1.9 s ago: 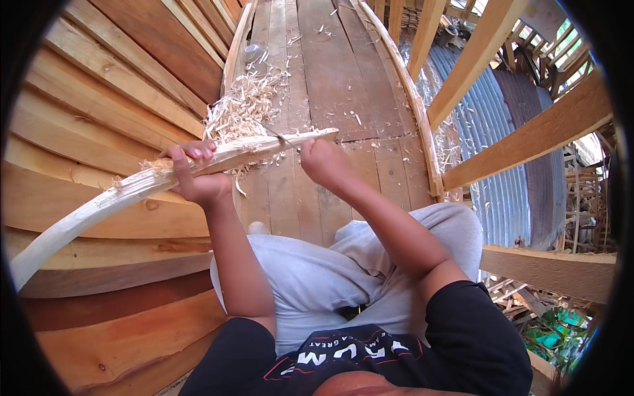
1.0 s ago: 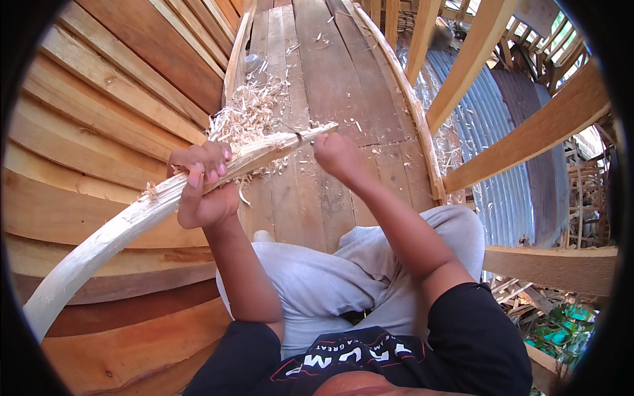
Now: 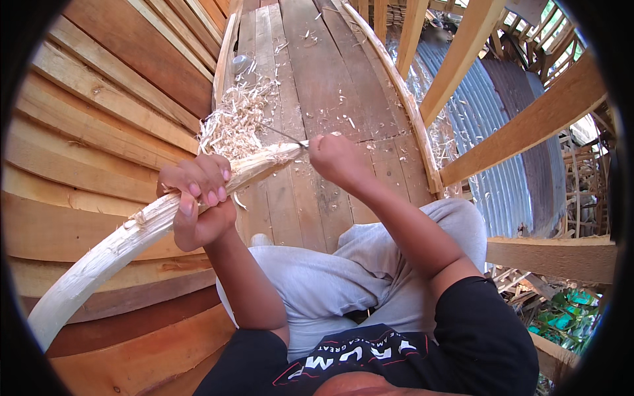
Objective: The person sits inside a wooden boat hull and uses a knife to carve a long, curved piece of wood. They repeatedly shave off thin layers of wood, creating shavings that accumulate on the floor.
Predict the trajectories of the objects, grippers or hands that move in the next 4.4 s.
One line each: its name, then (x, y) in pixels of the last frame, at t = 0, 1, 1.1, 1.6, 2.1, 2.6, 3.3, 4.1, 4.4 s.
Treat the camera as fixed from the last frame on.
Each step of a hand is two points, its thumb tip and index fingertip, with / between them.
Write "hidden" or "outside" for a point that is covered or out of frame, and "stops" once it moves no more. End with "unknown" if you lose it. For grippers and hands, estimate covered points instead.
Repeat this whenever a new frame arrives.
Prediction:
long pale carved wooden stick: (178, 202) (180, 192) (182, 185) (177, 192) (188, 185) (179, 194) (288, 42) (259, 98) (202, 165)
carving knife: (297, 142) (293, 145) (332, 136) (294, 145) (345, 134) (303, 142) (351, 141) (345, 136) (331, 135)
left hand: (185, 199)/(188, 193) (175, 190)/(180, 185) (171, 184)/(177, 177) (166, 185)/(172, 184) (180, 188)/(184, 182) (167, 197)/(172, 190) outside (206, 49)/(221, 45) (177, 164)/(186, 157)
right hand: (319, 140)/(326, 152) (324, 145)/(324, 152) (341, 142)/(345, 148) (317, 140)/(324, 153) (348, 137)/(353, 147) (322, 144)/(323, 150) (355, 126)/(352, 141) (351, 133)/(353, 151) (344, 133)/(347, 143)

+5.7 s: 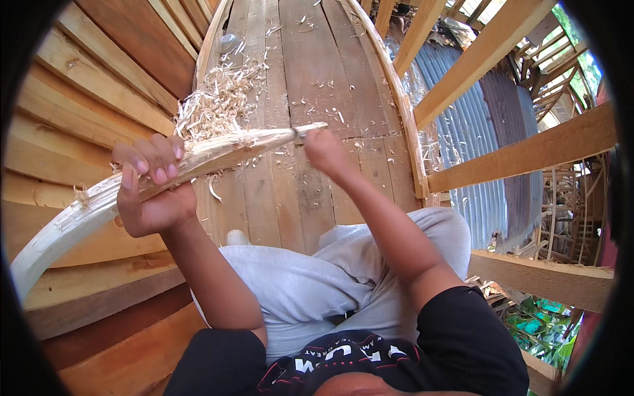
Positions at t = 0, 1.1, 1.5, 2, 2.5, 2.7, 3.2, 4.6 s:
long pale carved wooden stick: (154, 173) (151, 152) (154, 160) (167, 168) (163, 165) (165, 164) stops
carving knife: (297, 135) (306, 127) (299, 129) (305, 129) (319, 128) (321, 128) (325, 127) (329, 129)
left hand: (129, 177)/(138, 172) (121, 152)/(145, 109) (177, 130)/(184, 134) (185, 144)/(188, 149) (181, 146)/(183, 149) (183, 150)/(184, 152) (185, 148)/(185, 151) (190, 146)/(191, 147)
right hand: (318, 136)/(319, 145) (323, 133)/(328, 150) (320, 126)/(323, 144) (330, 125)/(331, 143) (331, 127)/(331, 142) (332, 127)/(332, 143) (337, 131)/(338, 141) (343, 141)/(342, 145)

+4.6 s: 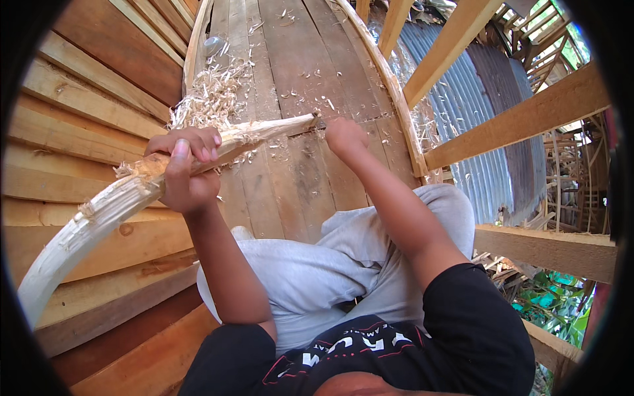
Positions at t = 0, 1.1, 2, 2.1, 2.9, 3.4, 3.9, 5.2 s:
long pale carved wooden stick: (160, 170) (150, 168) (130, 189) (130, 191) (118, 200) (112, 211) (112, 215) (114, 235)
carving knife: (319, 118) (327, 109) hidden hidden (317, 104) (319, 102) (354, 114) (291, 183)
left hand: (178, 149)/(179, 149) (157, 141)/(157, 142) (122, 173)/(128, 173) (125, 170)/(129, 172) (120, 175)/(121, 173) (104, 189)/(109, 190) (93, 205)/(100, 206) (81, 241)/(84, 239)
right hand: (334, 128)/(335, 132) (337, 109)/(342, 113) (308, 93)/(311, 101) (311, 89)/(311, 98) (340, 47)/(331, 49) (338, 117)/(340, 111) (342, 133)/(348, 128) (302, 192)/(301, 172)

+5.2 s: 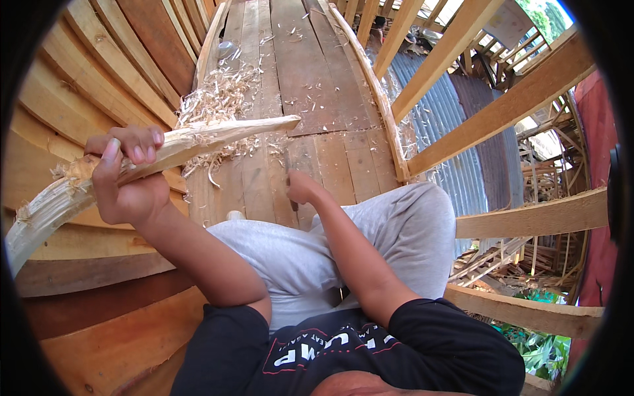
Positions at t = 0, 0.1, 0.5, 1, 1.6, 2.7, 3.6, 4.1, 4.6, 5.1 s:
long pale carved wooden stick: (147, 158) (147, 158) (145, 160) (142, 159) (154, 163) (160, 164) (156, 167) (154, 169) (150, 172) (149, 184)
carving knife: (288, 178) (281, 171) (280, 175) (307, 158) (290, 135) (301, 123) (313, 108) (329, 115) (292, 115) (295, 146)
left hand: (108, 156)/(112, 155) (108, 154)/(113, 156) (108, 155)/(114, 157) (111, 155)/(118, 160) (118, 172)/(119, 175) (125, 177)/(124, 179) unknown
right hand: (296, 189)/(296, 172) (289, 189)/(288, 170) (293, 189)/(291, 188) (326, 148)/(320, 145) (311, 129)/(303, 126) (328, 116)/(315, 112) (313, 122)/(326, 128) (327, 130)/(335, 125) (292, 129)/(298, 119) (300, 159)/(310, 139)

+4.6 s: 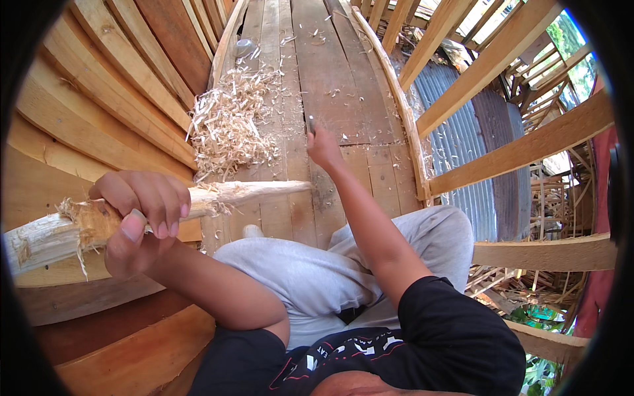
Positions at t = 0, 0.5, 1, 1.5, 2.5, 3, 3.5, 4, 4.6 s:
long pale carved wooden stick: (163, 208) (163, 224) (165, 210) (170, 194) (160, 199) (160, 203) (154, 218) (154, 212) (159, 210)
carving knife: (312, 125) (313, 158) (333, 150) (319, 113) (299, 111) (306, 138) (318, 135) (286, 143) (305, 129)
left hand: (130, 223)/(132, 223) (134, 241)/(129, 237) (127, 217)/(126, 220) (138, 202)/(134, 204) (132, 211)/(131, 211) (131, 216)/(129, 215) (122, 232)/(122, 233) (125, 228)/(124, 226) (126, 226)/(123, 224)
right hand: (310, 139)/(317, 129) (318, 171)/(328, 150) (327, 162)/(336, 146) (321, 129)/(322, 124) (302, 127)/(303, 121) (312, 160)/(314, 165) (314, 148)/(317, 146) (292, 153)/(293, 149) (301, 138)/(305, 134)

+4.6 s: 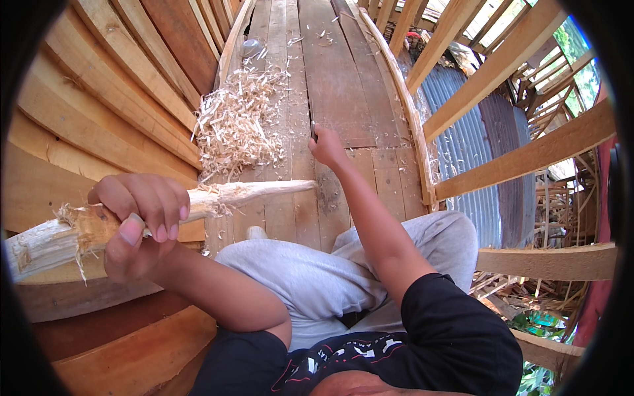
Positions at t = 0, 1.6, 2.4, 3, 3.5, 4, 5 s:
long pale carved wooden stick: (163, 211) (164, 170) (146, 207) (152, 198) (158, 184) (147, 191) (218, 132)
carving knife: (313, 131) (299, 127) (293, 157) (304, 160) (295, 107) (293, 65) (337, 131)
left hand: (130, 226)/(128, 224) (170, 158)/(167, 163) (144, 201)/(143, 202) (135, 201)/(133, 204) (146, 186)/(143, 190) (147, 186)/(148, 188) (257, 122)/(251, 108)
right hand: (309, 140)/(312, 136) (295, 137)/(301, 135) (297, 174)/(298, 167) (325, 147)/(318, 139) (315, 98)/(314, 99) (311, 59)/(313, 57) (334, 139)/(337, 137)

